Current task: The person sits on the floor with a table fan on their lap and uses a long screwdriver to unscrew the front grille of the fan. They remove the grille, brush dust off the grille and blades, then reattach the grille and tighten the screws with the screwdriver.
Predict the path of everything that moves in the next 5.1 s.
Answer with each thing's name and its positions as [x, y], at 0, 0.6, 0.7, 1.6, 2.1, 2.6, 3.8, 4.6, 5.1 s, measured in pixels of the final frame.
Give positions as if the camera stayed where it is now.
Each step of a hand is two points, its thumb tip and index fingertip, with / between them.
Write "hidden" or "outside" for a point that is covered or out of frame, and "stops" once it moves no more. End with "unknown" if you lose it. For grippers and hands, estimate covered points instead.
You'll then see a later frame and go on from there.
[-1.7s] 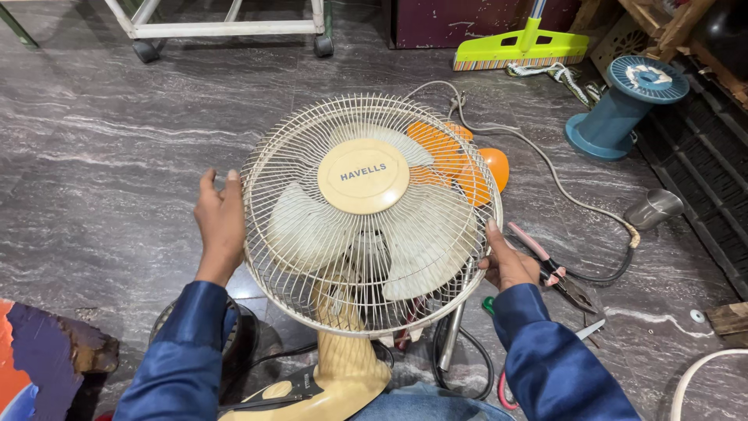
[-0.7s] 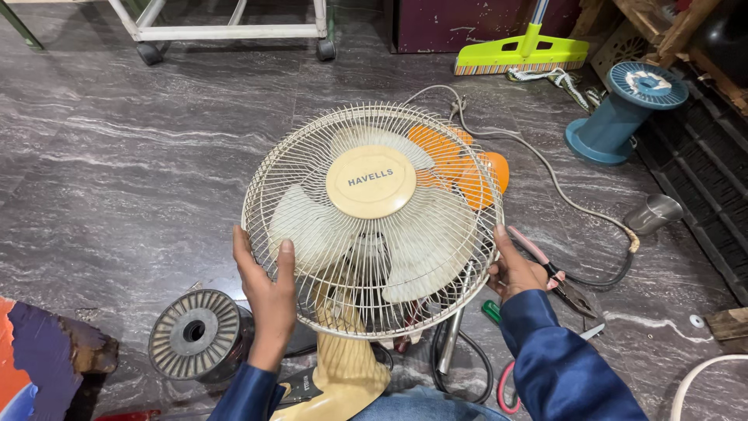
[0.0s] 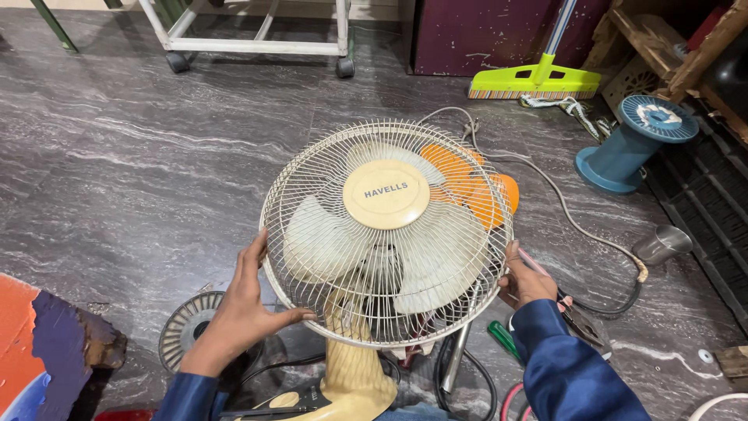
left hand: [313, 319]/[263, 226] [307, 316]/[254, 223] [307, 314]/[253, 224] [295, 321]/[251, 229] [370, 363]/[375, 322] [365, 337]/[401, 319] [396, 344]/[400, 321] [408, 358]/[399, 328] [427, 356]/[436, 308]
right hand: [511, 244]/[503, 255] [505, 244]/[496, 276] [506, 245]/[498, 276] [498, 263]/[490, 271] [504, 267]/[496, 273] [508, 264]/[502, 265] [496, 283]/[494, 278] [510, 241]/[506, 246] [515, 251]/[511, 248]

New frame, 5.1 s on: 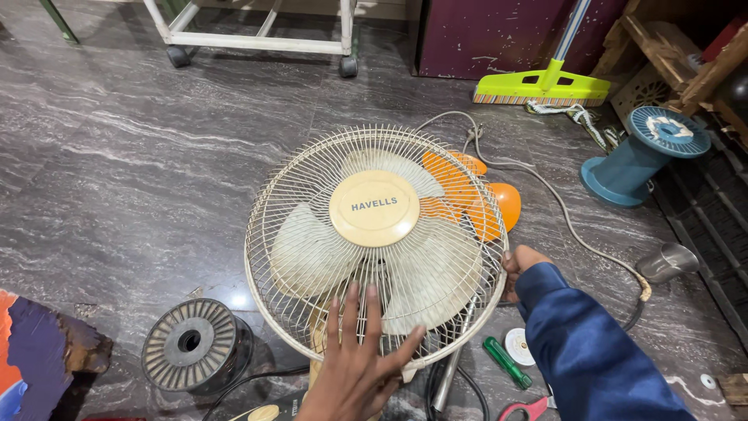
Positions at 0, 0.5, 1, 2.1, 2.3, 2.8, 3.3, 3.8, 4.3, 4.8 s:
left hand: [406, 377]/[416, 328] [454, 316]/[440, 246] [458, 314]/[449, 249] [459, 312]/[455, 248] [462, 310]/[455, 246] [480, 301]/[468, 237] [474, 277]/[448, 220] [471, 275]/[443, 220] [452, 280]/[431, 216] [511, 292]/[530, 283]
right hand: [510, 265]/[507, 261] [502, 298]/[500, 280] [513, 242]/[502, 251] [524, 259]/[515, 256] [527, 258]/[519, 255] [532, 256]/[523, 250] [520, 274]/[508, 273] [524, 253]/[501, 277] [513, 258]/[504, 253] [502, 304]/[499, 284]

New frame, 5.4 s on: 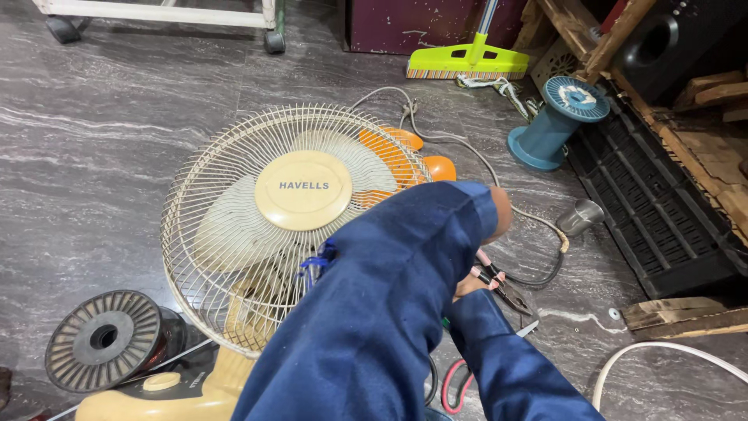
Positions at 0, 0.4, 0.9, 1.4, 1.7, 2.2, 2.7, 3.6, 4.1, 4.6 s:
left hand: [473, 241]/[476, 237] [457, 241]/[461, 237] [448, 241]/[454, 236] [446, 238]/[449, 235] [478, 233]/[441, 227] [475, 254]/[464, 241] [474, 257]/[463, 245] [461, 224]/[447, 216] [469, 219]/[447, 208] [338, 217]/[340, 199]
right hand: [439, 261]/[435, 253] [430, 258]/[427, 249] [428, 265]/[427, 255] [427, 262]/[429, 253] [421, 253]/[422, 244] [439, 272]/[442, 262] [437, 275]/[443, 264] [434, 289]/[439, 279] [432, 287]/[434, 275] [445, 272]/[446, 263]

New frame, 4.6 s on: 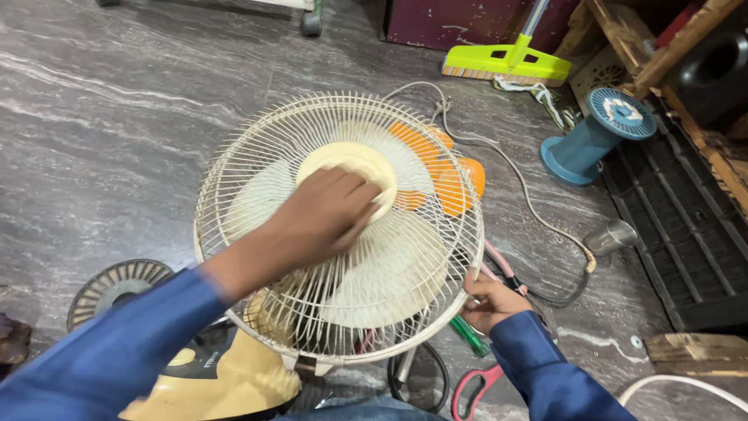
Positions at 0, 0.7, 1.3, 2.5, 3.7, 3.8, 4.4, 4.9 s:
cream Havells table fan with wire grille: [338, 242] [367, 235] [371, 230] [372, 232] [369, 227] [369, 229] [368, 233] [363, 228]
left hand: [372, 215]/[376, 196] [365, 290]/[364, 245] [367, 288]/[365, 243] [366, 290]/[367, 247] [326, 346]/[256, 328] [317, 345]/[247, 324] [287, 333]/[231, 308] outside/[427, 408]
right hand: [465, 279]/[467, 271] [505, 282]/[503, 259] [510, 255]/[510, 253] [504, 252]/[501, 247] [498, 260]/[487, 249] [496, 266]/[483, 253] [499, 287]/[489, 278] [493, 292]/[488, 281]

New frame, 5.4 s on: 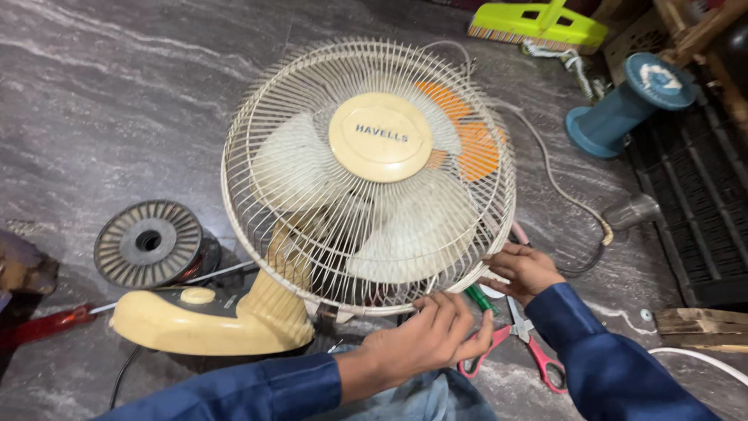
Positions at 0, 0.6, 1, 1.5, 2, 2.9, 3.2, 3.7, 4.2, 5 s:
cream Havells table fan with wire grille: [365, 193] [367, 198] [366, 194] [382, 188] [391, 188] [374, 191] [369, 192] [364, 194] [375, 194] [379, 184]
left hand: [454, 328]/[487, 307] [457, 327]/[484, 306] [381, 336]/[403, 321] [242, 229]/[216, 218] [281, 254]/[248, 229] [255, 290]/[221, 259] [175, 326]/[171, 268] [170, 339]/[161, 310] [204, 348]/[205, 343] [230, 358]/[210, 323]
right hand: [492, 261]/[489, 249] [487, 260]/[496, 247] [487, 259]/[495, 248] [498, 254]/[500, 242] [505, 253]/[495, 250] [394, 305]/[408, 299] [385, 305]/[395, 302] [377, 304]/[394, 299] [389, 301]/[410, 272] [424, 277]/[422, 268]

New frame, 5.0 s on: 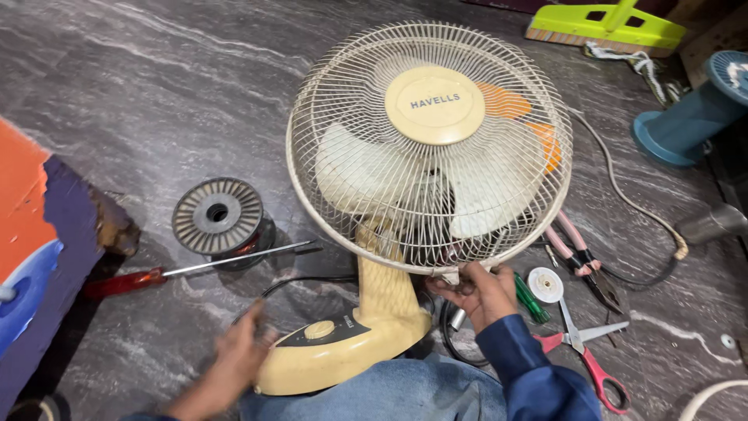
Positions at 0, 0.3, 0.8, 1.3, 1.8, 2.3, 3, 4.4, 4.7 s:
long red-handled screwdriver: [196, 267] [191, 271] [187, 283] [196, 349] [258, 343] [274, 332] [261, 331] [265, 319] [262, 314]
left hand: [272, 328]/[256, 295] [154, 305]/[143, 262] [155, 323]/[143, 292] [127, 383]/[92, 379] [168, 382]/[138, 383] [180, 368]/[148, 371] [180, 362]/[153, 358] [144, 325]/[135, 327] [137, 321]/[98, 313]
right hand: [467, 262]/[464, 255] [463, 274]/[467, 269] [450, 286]/[464, 272] [452, 291]/[467, 259] [453, 296]/[464, 265] [453, 293]/[464, 262] [452, 304]/[465, 264] [448, 290]/[458, 270] [445, 290]/[457, 271]

